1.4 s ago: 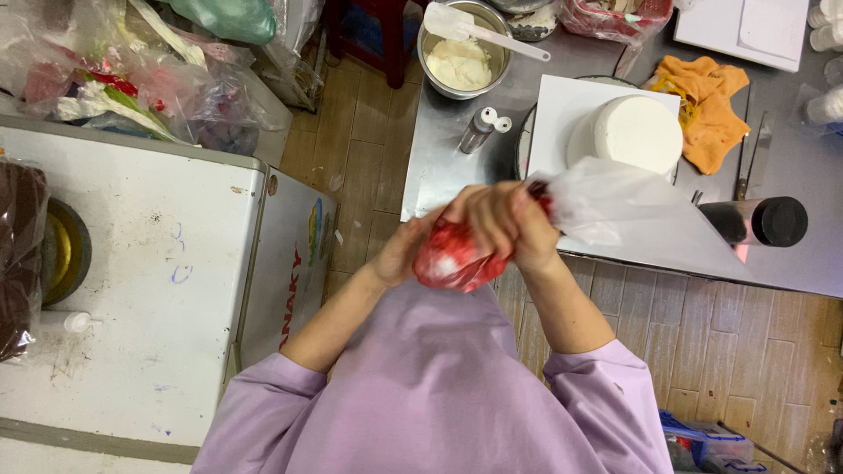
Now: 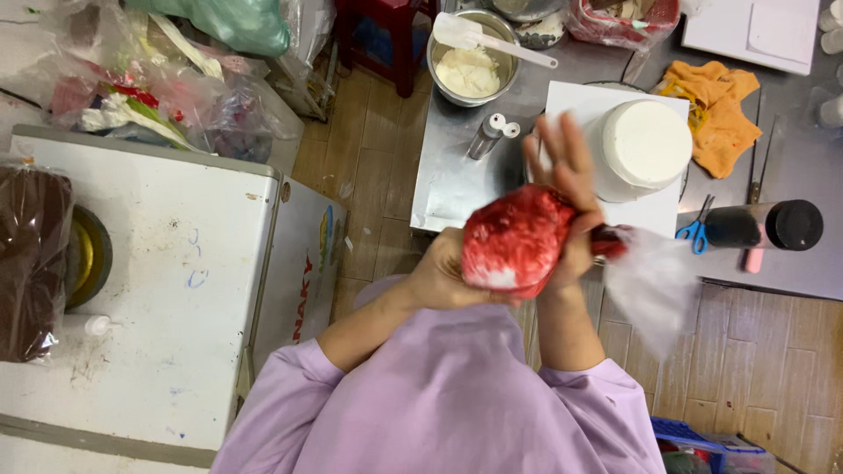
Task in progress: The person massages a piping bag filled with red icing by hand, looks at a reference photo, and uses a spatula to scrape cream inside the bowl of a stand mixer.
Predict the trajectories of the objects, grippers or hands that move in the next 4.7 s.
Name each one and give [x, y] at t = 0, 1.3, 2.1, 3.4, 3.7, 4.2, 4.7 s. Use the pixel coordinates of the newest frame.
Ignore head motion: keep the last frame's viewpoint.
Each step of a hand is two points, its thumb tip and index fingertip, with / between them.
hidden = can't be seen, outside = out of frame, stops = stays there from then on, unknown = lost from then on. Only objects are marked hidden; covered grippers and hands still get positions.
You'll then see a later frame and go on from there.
piping bag of red icing: [524, 242] [478, 254] [423, 252] [452, 239] [450, 229] [464, 228] [444, 244]
left hand: [515, 307]/[512, 283] [497, 318]/[489, 240] [445, 291]/[432, 231] [477, 294]/[464, 223] [458, 296]/[466, 233] [475, 297]/[478, 219] [440, 299]/[438, 235]
right hand: [602, 223]/[561, 154] [516, 230]/[478, 182] [444, 278]/[402, 246] [487, 222]/[453, 175] [497, 220]/[475, 155] [506, 222]/[490, 169] [545, 237]/[484, 175]

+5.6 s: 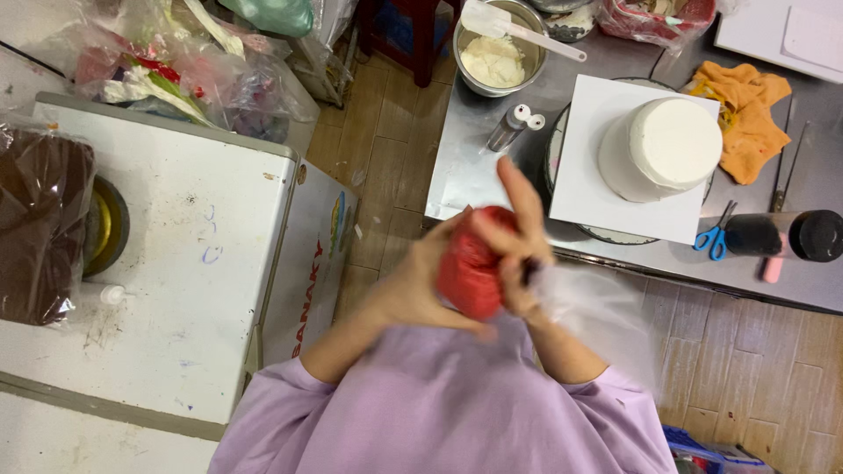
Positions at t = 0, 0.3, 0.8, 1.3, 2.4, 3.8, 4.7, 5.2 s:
piping bag of red icing: [477, 262] [503, 237] [509, 236] [544, 228] [466, 286] [510, 239] [526, 248] [517, 236]
left hand: [475, 326]/[474, 226] [507, 316]/[504, 225] [511, 308]/[523, 241] [480, 288]/[473, 250] [448, 263]/[472, 243] [519, 301]/[522, 243] [512, 311]/[519, 269] [486, 292]/[480, 195]
right hand: [524, 260]/[481, 216] [552, 237]/[528, 171] [562, 245]/[544, 181] [636, 208]/[588, 155] [472, 275]/[437, 251] [558, 216]/[531, 160] [602, 216]/[556, 181] [604, 171]/[572, 209]

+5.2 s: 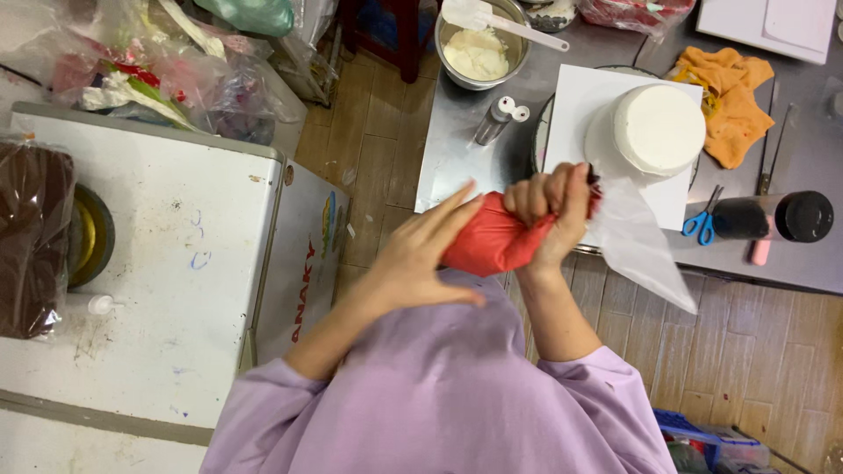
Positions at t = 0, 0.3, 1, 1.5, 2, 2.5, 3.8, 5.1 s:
piping bag of red icing: [507, 233] [477, 245] [506, 211] [561, 211] [485, 212] [509, 208] [499, 205] [508, 239]
left hand: [479, 289]/[469, 193] [441, 269]/[474, 235] [473, 254]/[462, 188] [421, 215]/[414, 208] [469, 259]/[483, 229] [497, 253]/[495, 220] [491, 259]/[501, 210] [514, 297]/[485, 223]
right hand: [589, 165]/[559, 204] [531, 198]/[487, 184] [581, 160]/[551, 206] [706, 176]/[643, 217] [537, 197]/[506, 159] [566, 193]/[540, 156] [537, 208]/[535, 153] [507, 224]/[521, 196]

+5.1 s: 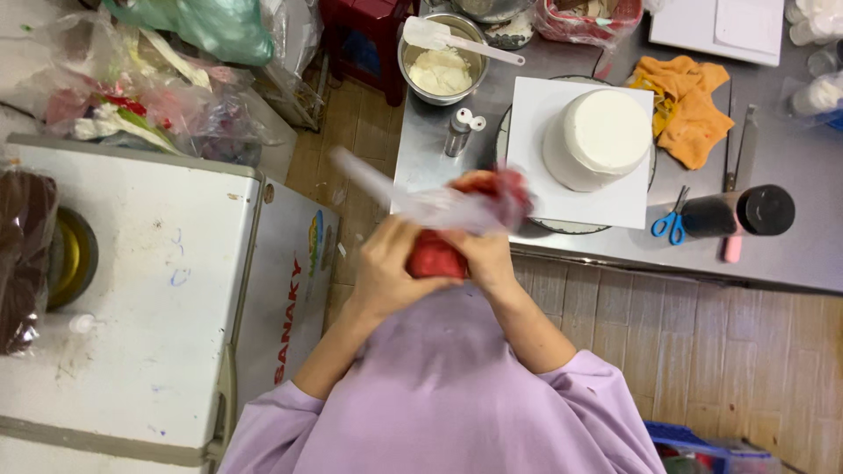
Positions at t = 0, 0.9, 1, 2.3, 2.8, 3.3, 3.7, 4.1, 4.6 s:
piping bag of red icing: [454, 230] [506, 265] [525, 277] [290, 196] [243, 20] outside outside outside outside
left hand: [463, 286]/[431, 215] [476, 301]/[465, 295] [510, 314]/[496, 309] [292, 220]/[250, 190] [243, 46]/outside outside outside outside outside
right hand: [452, 215]/[465, 189] [541, 285]/[560, 265] [530, 288]/[525, 278] [330, 112]/[305, 118] [277, 100]/[256, 38] outside outside outside outside

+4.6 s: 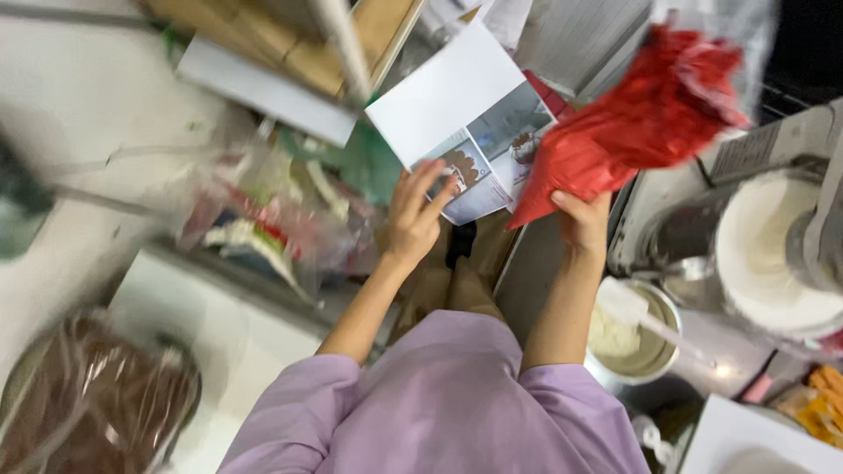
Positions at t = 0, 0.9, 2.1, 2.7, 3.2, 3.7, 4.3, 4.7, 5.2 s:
piping bag of red icing: [639, 118] [496, 384] outside outside outside outside outside outside outside
printed cake reference photo: [468, 128] [275, 418] [258, 470] stops
left hand: [435, 190]/[449, 173] [286, 424]/[288, 409] outside outside outside outside outside outside outside/[398, 456]
right hand: [557, 196]/[585, 148] [441, 427]/[407, 346] outside outside outside outside outside outside outside

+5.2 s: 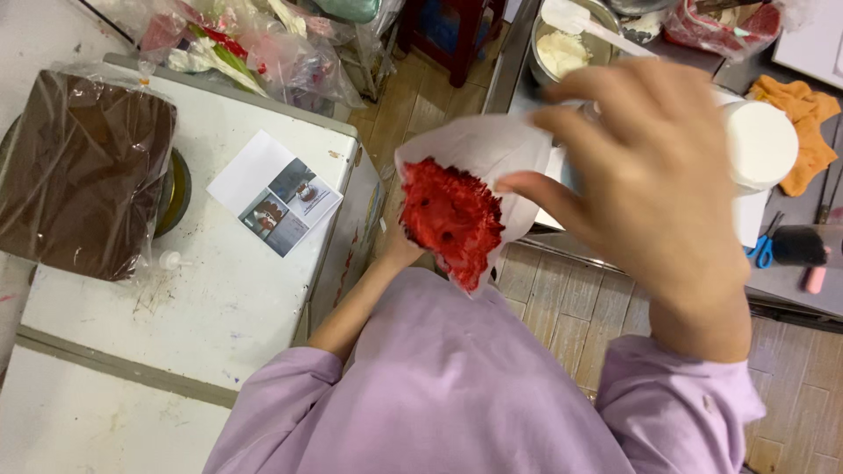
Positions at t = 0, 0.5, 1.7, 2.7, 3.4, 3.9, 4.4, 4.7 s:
piping bag of red icing: [454, 215] [375, 180] [422, 247] [441, 220] [457, 210] [454, 233] [438, 174] [497, 90]
white plastic spatula: [593, 26] [593, 26] [617, 20] outside outside [583, 25] [603, 27] [603, 27]
left hand: [441, 233]/[423, 198] [430, 228]/[398, 193] [482, 259]/[452, 252] [500, 241]/[470, 231] [514, 236]/[479, 223] [515, 251]/[485, 241] [497, 210]/[470, 192] [567, 163]/[539, 133]
right hand: [508, 195]/[542, 128] [551, 221]/[571, 182] [629, 36]/[627, 25] outside outside [600, 62]/[588, 30] [764, 72]/[756, 46] [840, 41]/[841, 18]

